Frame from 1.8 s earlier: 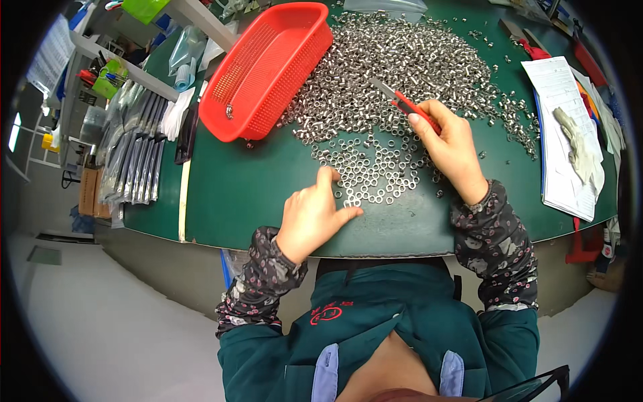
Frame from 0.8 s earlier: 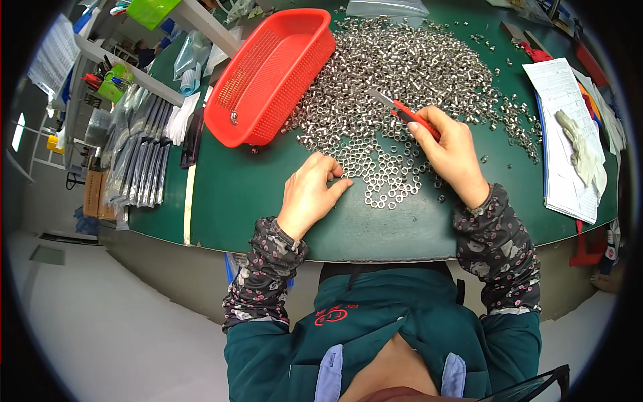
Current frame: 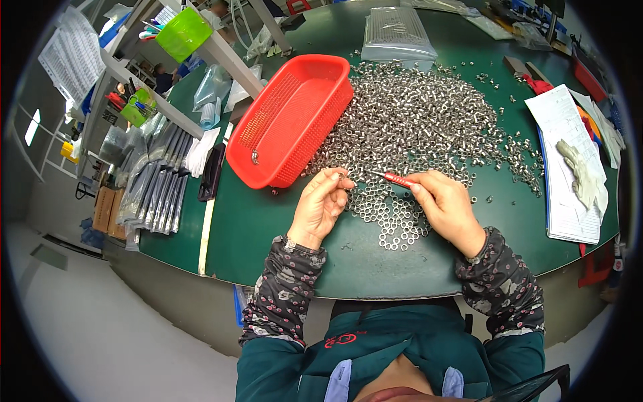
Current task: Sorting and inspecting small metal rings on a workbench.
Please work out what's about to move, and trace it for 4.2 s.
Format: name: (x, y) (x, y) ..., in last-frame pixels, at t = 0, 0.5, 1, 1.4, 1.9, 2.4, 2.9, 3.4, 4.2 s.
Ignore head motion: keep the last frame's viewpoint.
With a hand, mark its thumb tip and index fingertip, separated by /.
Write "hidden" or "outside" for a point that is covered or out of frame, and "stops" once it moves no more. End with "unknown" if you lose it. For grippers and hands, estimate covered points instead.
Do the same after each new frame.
red utility knife: (400, 180) (394, 187) (391, 193) (389, 196) stops
small metal ring: (344, 176) (347, 181) (350, 185) (354, 187) (352, 188) stops
left hand: (333, 175)/(342, 171) (338, 179)/(350, 171) (343, 183)/(347, 178) (347, 184)/(350, 179) (342, 185)/(347, 180) (342, 185)/(349, 181) (344, 185)/(351, 184) (344, 183)/(351, 186) (340, 179)/(349, 192)
right hand: (412, 188)/(410, 181) (408, 194)/(406, 188) (404, 201)/(402, 193) (402, 204)/(400, 195) (399, 205)/(397, 191) stops

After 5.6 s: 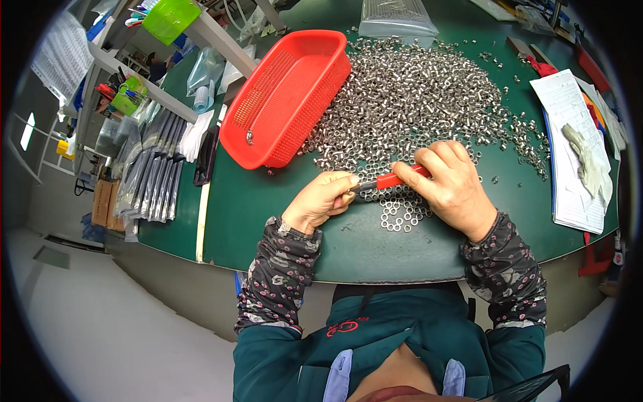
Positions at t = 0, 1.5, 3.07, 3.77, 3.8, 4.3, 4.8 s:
red utility knife: (390, 180) (389, 178) (397, 164) (395, 166) (395, 165) (389, 176) (388, 177)
small metal ring: (357, 186) (353, 168) (349, 162) hidden hidden hidden hidden
left hand: (356, 177)/(348, 195) (346, 165)/(349, 159) (338, 159)/(348, 162) (348, 192)/(338, 188) (349, 189)/(340, 186) (340, 167)/(342, 162) (340, 165)/(347, 160)
right hand: (417, 184)/(401, 166) (401, 188)/(397, 175) (414, 178)/(408, 158) (411, 179)/(409, 160) (411, 180)/(408, 160) (401, 189)/(400, 172) (400, 190)/(399, 174)

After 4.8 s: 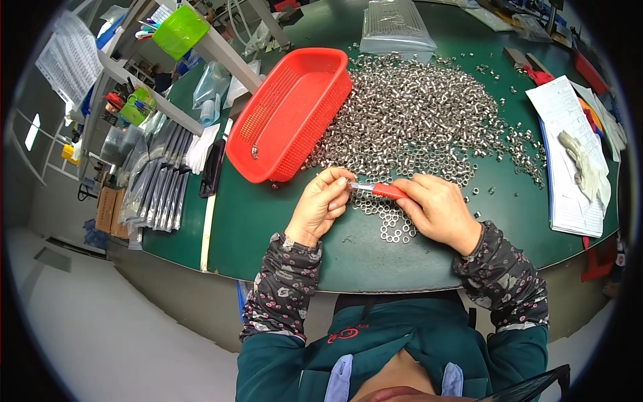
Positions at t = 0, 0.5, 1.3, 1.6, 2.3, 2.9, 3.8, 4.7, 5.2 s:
left hand: (342, 180)/(349, 175) (343, 179)/(350, 180) (341, 175)/(350, 190) (342, 176)/(346, 196) (337, 172)/(346, 172) (341, 178)/(346, 172) (344, 178)/(352, 179) (343, 177)/(350, 183) (341, 175)/(347, 187)

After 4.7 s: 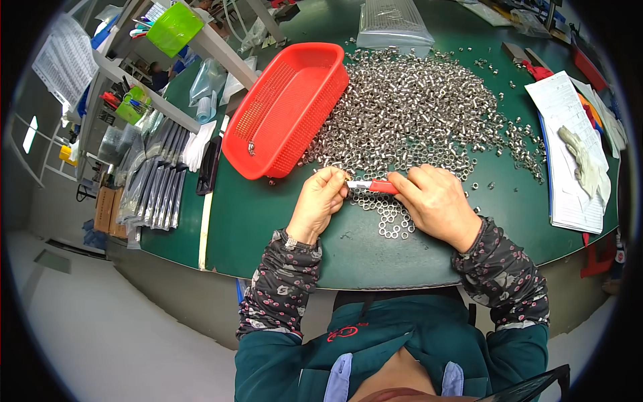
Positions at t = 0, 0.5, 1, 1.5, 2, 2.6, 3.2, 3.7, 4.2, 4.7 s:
red utility knife: (384, 186) (382, 188) (382, 191) (384, 192) (388, 184) (385, 188) (384, 186) (384, 185) (384, 181) (389, 174)
small metal ring: (346, 181) (345, 183) (347, 187) (351, 194) (348, 179) (348, 177) (346, 180) (347, 179) (345, 176) hidden
left hand: (340, 172)/(347, 179) (339, 170)/(344, 182) (342, 175)/(343, 191) (350, 184)/(345, 199) (339, 172)/(347, 181) (340, 175)/(345, 170) (338, 176)/(346, 174) (339, 174)/(348, 175) (336, 170)/(347, 178) (324, 166)/(334, 176)
right hand: (398, 198)/(395, 181) (399, 198)/(395, 182) (405, 198)/(394, 183) (408, 198)/(397, 180) (407, 191)/(398, 173) (397, 199)/(392, 186) (396, 198)/(395, 182) (397, 197)/(396, 180) (400, 195)/(397, 176) (406, 189)/(402, 169)

